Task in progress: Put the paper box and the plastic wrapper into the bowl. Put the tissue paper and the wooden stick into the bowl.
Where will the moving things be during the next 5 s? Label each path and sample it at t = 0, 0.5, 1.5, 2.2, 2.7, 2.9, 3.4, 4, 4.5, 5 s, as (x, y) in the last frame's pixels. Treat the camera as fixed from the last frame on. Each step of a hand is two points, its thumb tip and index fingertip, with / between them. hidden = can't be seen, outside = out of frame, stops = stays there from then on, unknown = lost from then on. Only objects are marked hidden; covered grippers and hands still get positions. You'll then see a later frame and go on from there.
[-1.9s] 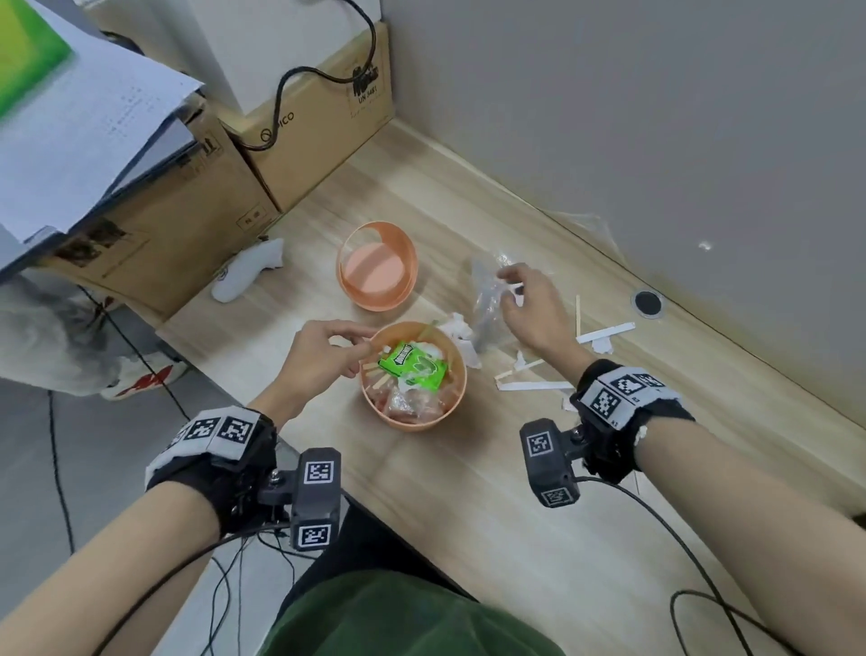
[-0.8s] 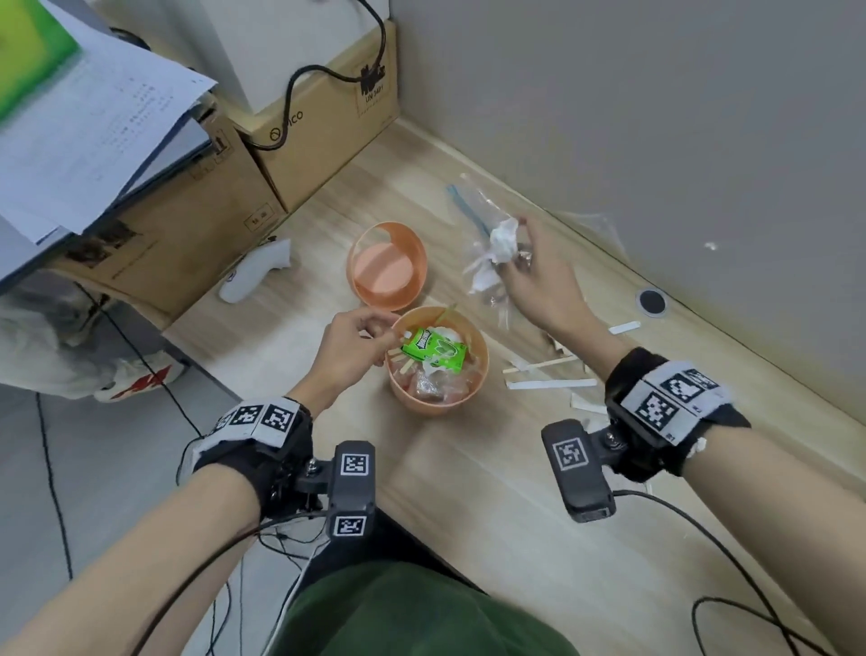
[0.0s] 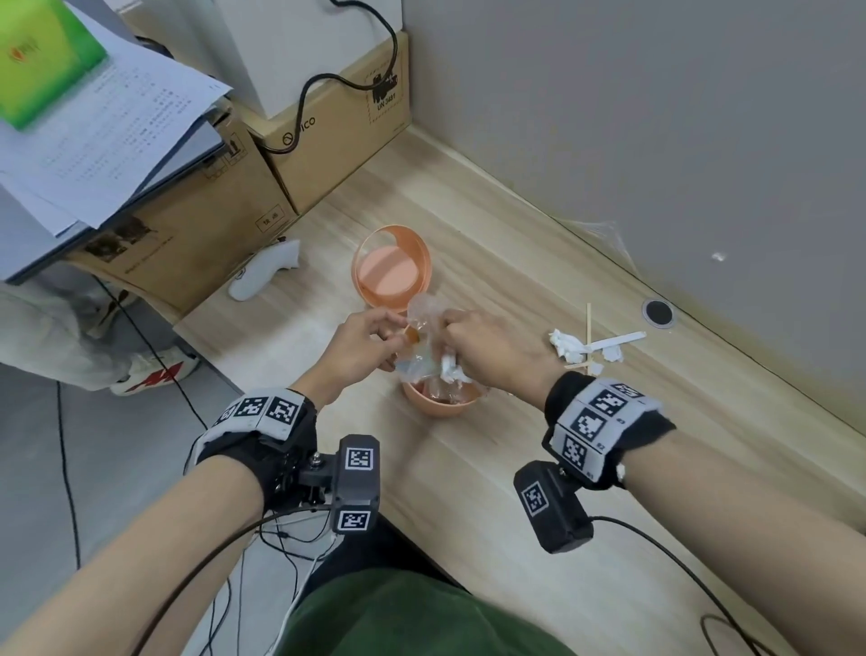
orange bowl with trash: (441, 379) (445, 360) (445, 363) (452, 359) (462, 351) (462, 348) (465, 347) (472, 357) stops
clear plastic wrapper with tissue: (429, 348) (432, 343) (443, 368) (479, 358) stops
crumpled white tissue: (566, 345) (566, 345) (566, 345) (566, 345) (566, 345) (551, 345) (565, 341) (484, 338) (465, 330) (487, 317)
white paper sleeve: (616, 341) (616, 341) (616, 341) (616, 341) (616, 341) (616, 341) (589, 327) (505, 286) (488, 281) (521, 297)
long white paper sleeve: (532, 385) (532, 385) (532, 385) (532, 385) (532, 385) (532, 385) (493, 364) (453, 344) (454, 344) (490, 351)
left hand: (407, 335)/(409, 326) (407, 336)/(408, 326) (412, 336)/(412, 324) (422, 325)/(424, 314) (437, 315)/(436, 307) (439, 311)/(438, 304) (447, 309)/(445, 304) (455, 316)/(451, 311) (442, 317)/(441, 308) (444, 318)/(443, 308)
right hand: (468, 353)/(442, 354) (450, 383)/(441, 368) (458, 351)/(431, 351) (496, 338)/(462, 338) (534, 393)/(562, 332) (534, 388)/(552, 346) (558, 351)/(557, 345) (474, 349)/(463, 333) (464, 358)/(453, 323) (511, 343)/(498, 320)

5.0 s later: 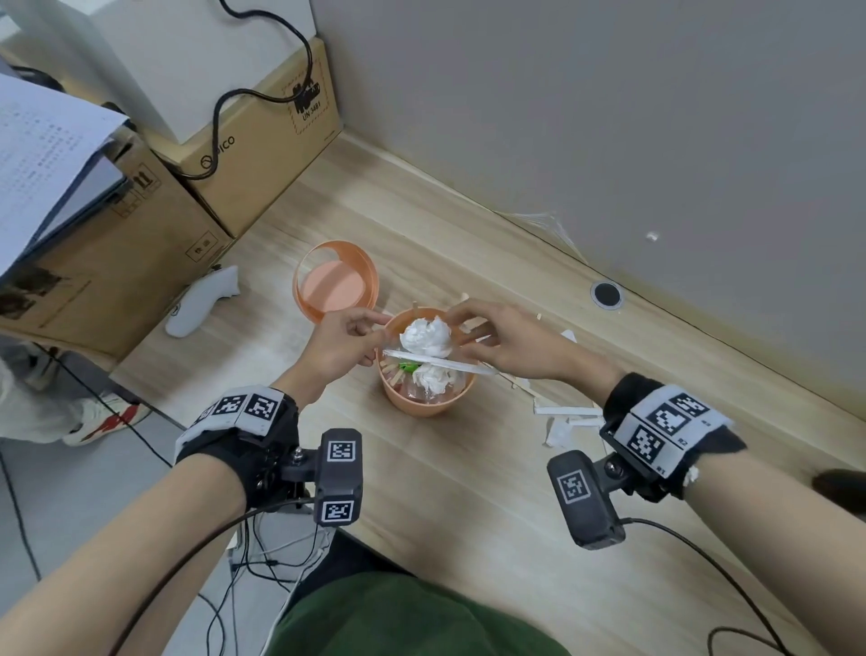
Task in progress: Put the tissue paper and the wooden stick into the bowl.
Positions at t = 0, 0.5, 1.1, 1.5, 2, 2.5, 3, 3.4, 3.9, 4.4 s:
orange bowl with trash: (426, 363) (427, 361) (427, 361) (428, 362) (427, 362) (427, 364) (427, 365) (429, 366) (413, 359) (401, 352)
white paper sleeve: (464, 303) (458, 280) (451, 307) (459, 302) (454, 306) stops
long white paper sleeve: (437, 361) (437, 361) (437, 361) (437, 361) (437, 361) (447, 357) (495, 311) (452, 327) hidden hidden
left hand: (393, 331)/(392, 320) (392, 331)/(391, 321) (395, 330)/(393, 320) (391, 331)/(391, 320) (392, 330)/(394, 319) (394, 330)/(394, 319) (395, 332)/(397, 322) (399, 333)/(398, 323) (392, 316)/(387, 316) (377, 313)/(375, 312)
right hand: (461, 350)/(445, 328) (498, 255)/(478, 248) (465, 288)/(440, 292) (458, 276)/(449, 278) (444, 321)/(452, 338) (476, 370)/(487, 359) (528, 285)/(531, 305) (462, 329)/(467, 335) (531, 344)/(530, 339) (484, 348)/(476, 337)

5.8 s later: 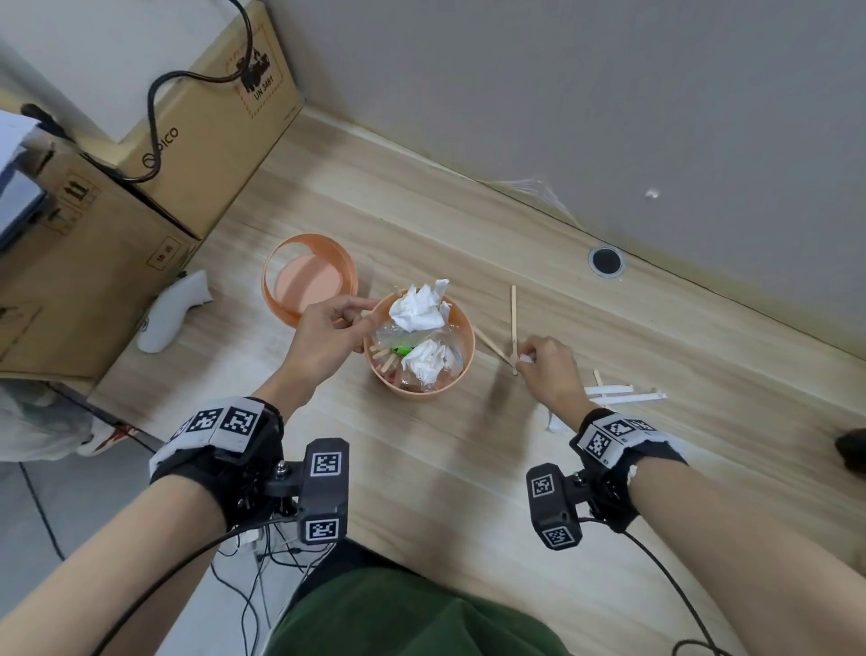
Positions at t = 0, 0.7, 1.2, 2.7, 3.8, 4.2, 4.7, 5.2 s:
orange bowl with trash: (418, 344) (433, 372) (439, 379) (404, 390) (416, 385) (415, 384) (416, 385) (479, 379)
small white paper scraps: (525, 358) (541, 372) (449, 385) hidden hidden hidden hidden hidden
pair of wooden sticks: (513, 325) (513, 325) (513, 325) (486, 286) (428, 348) (440, 356) (432, 356) (528, 362)
left hand: (384, 308)/(381, 303) (399, 333)/(396, 328) (406, 338)/(402, 334) (368, 352)/(364, 346) (369, 382)/(362, 355) (372, 381)/(364, 356) (371, 382)/(364, 355) (451, 352)/(440, 334)
right hand: (524, 364)/(520, 358) (548, 371)/(545, 382) (475, 346)/(457, 346) (476, 282)/(491, 281) (424, 336)/(425, 330) (443, 349)/(431, 329) (436, 352)/(422, 329) (655, 442)/(646, 409)

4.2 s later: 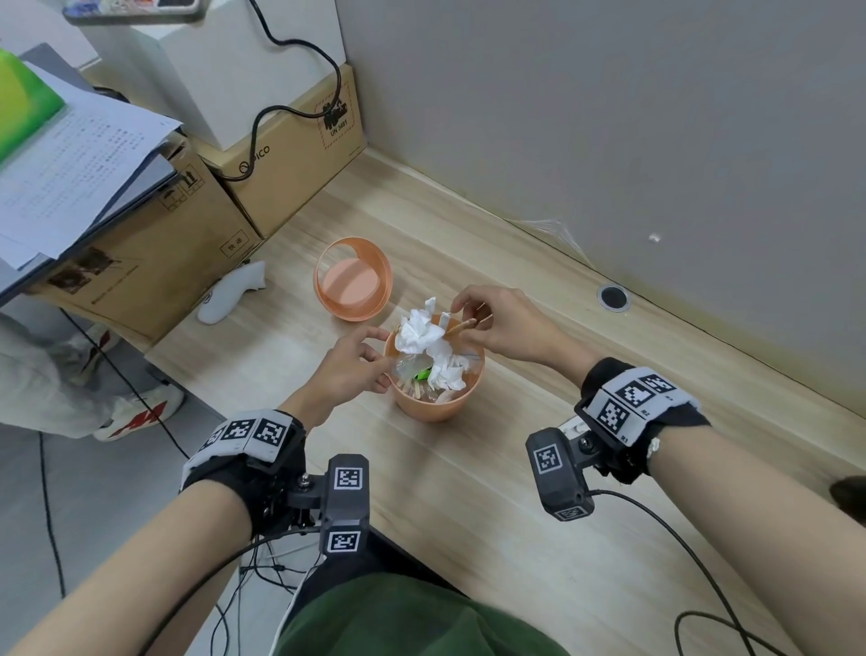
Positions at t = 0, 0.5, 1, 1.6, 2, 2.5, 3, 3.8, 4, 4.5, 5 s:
orange bowl with trash: (434, 367) (434, 368) (491, 370) (493, 376) (489, 376) (490, 379) (493, 381) (485, 387) (490, 387) stops
pair of wooden sticks: (463, 325) (455, 329) (535, 342) (535, 342) (535, 342) (535, 342) hidden hidden hidden hidden hidden
bunch of white paper strips: (585, 419) (585, 419) (585, 419) (577, 421) (563, 401) (598, 362) (576, 360) (499, 391) (534, 416) stops
wooden stick with paper piece: (593, 435) (593, 435) (593, 435) (592, 460) (595, 464) (594, 454) stops
left hand: (398, 357)/(394, 337) (397, 359)/(393, 337) (469, 341)/(461, 328) (461, 354)/(467, 334) (456, 351)/(462, 332) (458, 352)/(464, 332) (464, 355)/(463, 338) (458, 362)/(460, 342) (459, 362)/(461, 342) (461, 364)/(466, 343) (462, 362)/(468, 342)
right hand: (463, 334)/(455, 317) (456, 339)/(446, 320) (649, 459)/(643, 431) (575, 422)/(577, 416) (585, 430)/(582, 424) (606, 391)/(591, 385) (598, 359)/(593, 377) (518, 395)/(503, 393) (539, 385)/(522, 393) (512, 370)/(505, 370) (688, 494)/(677, 480)

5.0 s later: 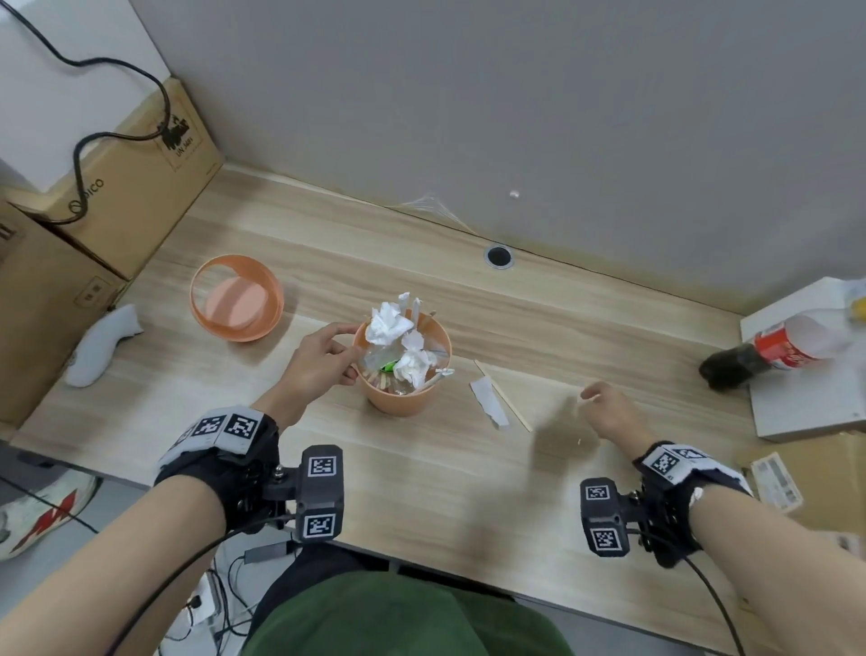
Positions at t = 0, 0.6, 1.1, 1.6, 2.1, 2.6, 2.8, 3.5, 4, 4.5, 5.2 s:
orange bowl with trash: (402, 364) (416, 362) (417, 362) (418, 362) (410, 368) (410, 366) (411, 367) (407, 371) (406, 368) (383, 366) (387, 366)
wooden stick with paper piece: (499, 398) (499, 398) (499, 398) (499, 398) (472, 390) (530, 370) (505, 323) (444, 354) (405, 374) (406, 350) (398, 323)
left hand: (363, 350)/(365, 330) (380, 341)/(384, 321) (385, 335)/(384, 320) (382, 341)/(383, 321) (373, 349)/(375, 326) (374, 346)/(379, 326) (377, 344)/(381, 325) (380, 341)/(380, 324) (369, 344)/(370, 323) (350, 340)/(346, 328) (350, 347)/(348, 330)
right hand: (593, 410)/(583, 401) (565, 411)/(548, 395) (545, 413)/(532, 392) (510, 397)/(514, 386) (491, 407)/(485, 397) (541, 394)/(538, 397) (537, 342)/(511, 337) (425, 351)/(409, 356) (451, 319)/(415, 316) (421, 338)/(425, 340) (429, 274)/(426, 283)

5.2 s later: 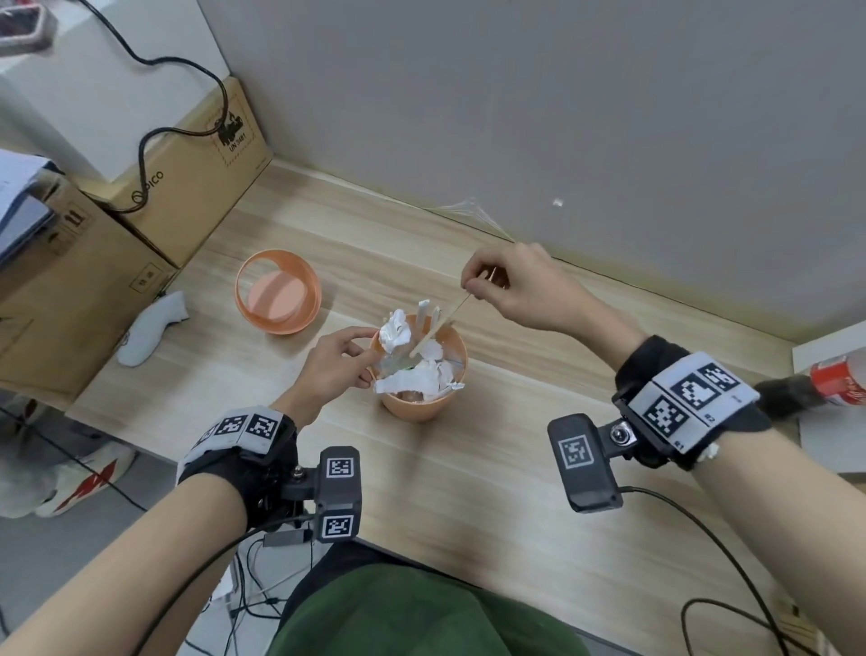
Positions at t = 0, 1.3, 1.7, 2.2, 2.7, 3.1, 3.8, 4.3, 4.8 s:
orange bowl with trash: (418, 369) (432, 388) (474, 401) (487, 399) (490, 391) (489, 386) (496, 392) stops
left hand: (384, 348)/(382, 330) (406, 367)/(411, 348) (455, 364)/(462, 353) (468, 355)/(476, 344) (474, 346)/(485, 333) (471, 347)/(482, 331) (467, 341)/(479, 332) (280, 294)/(264, 278) (262, 312)/(224, 306)
right hand: (469, 282)/(465, 291) (529, 408)/(519, 412) (517, 400)/(514, 376) (591, 472)/(583, 484) (594, 421)/(586, 416) (579, 426)/(570, 421) (522, 350)/(518, 353) (517, 351)/(528, 343) (516, 382)/(523, 367)

